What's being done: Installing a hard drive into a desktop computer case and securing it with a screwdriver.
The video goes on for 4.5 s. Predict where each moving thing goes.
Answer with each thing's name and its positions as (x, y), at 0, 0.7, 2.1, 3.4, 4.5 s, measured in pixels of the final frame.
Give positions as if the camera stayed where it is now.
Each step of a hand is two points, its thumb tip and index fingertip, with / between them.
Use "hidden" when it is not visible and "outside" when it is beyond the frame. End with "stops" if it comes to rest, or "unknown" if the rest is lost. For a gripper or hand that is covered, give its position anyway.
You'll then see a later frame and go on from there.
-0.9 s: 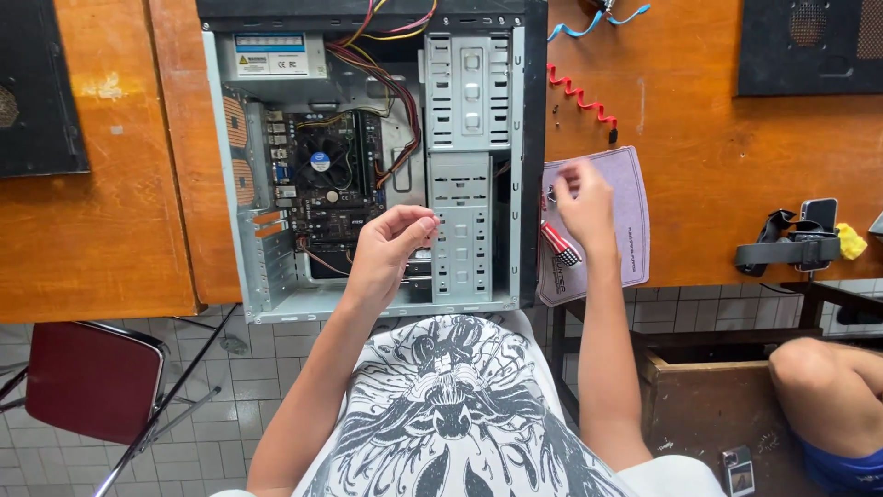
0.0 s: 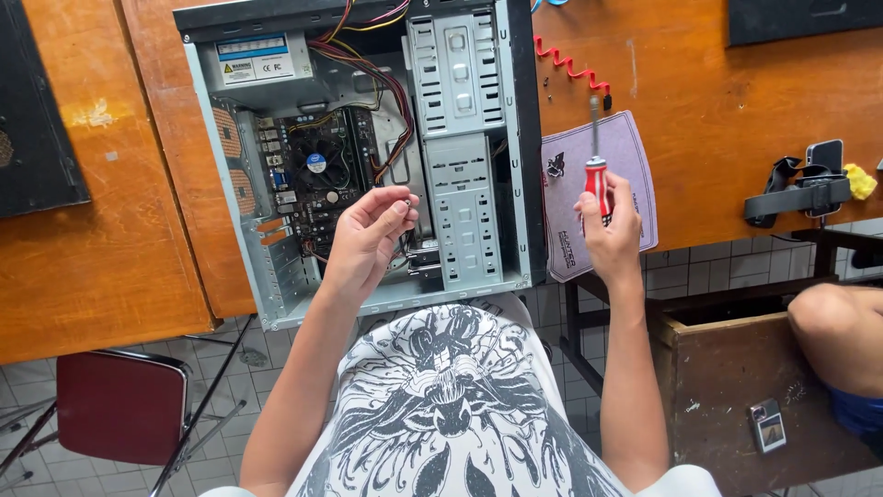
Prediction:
screwdriver with stars-and-stripes handle: (596, 177) (479, 253) (546, 247) (508, 261) (510, 265)
small metal screw: (411, 202) (403, 219) (453, 240) hidden hidden
left hand: (405, 207)/(409, 189) (397, 221)/(389, 202) (445, 235)/(433, 205) (428, 253)/(429, 240) (488, 257)/(496, 252)
right hand: (584, 196)/(592, 181) (475, 277)/(476, 240) (557, 265)/(596, 235) (506, 279)/(507, 252) (510, 288)/(506, 251)

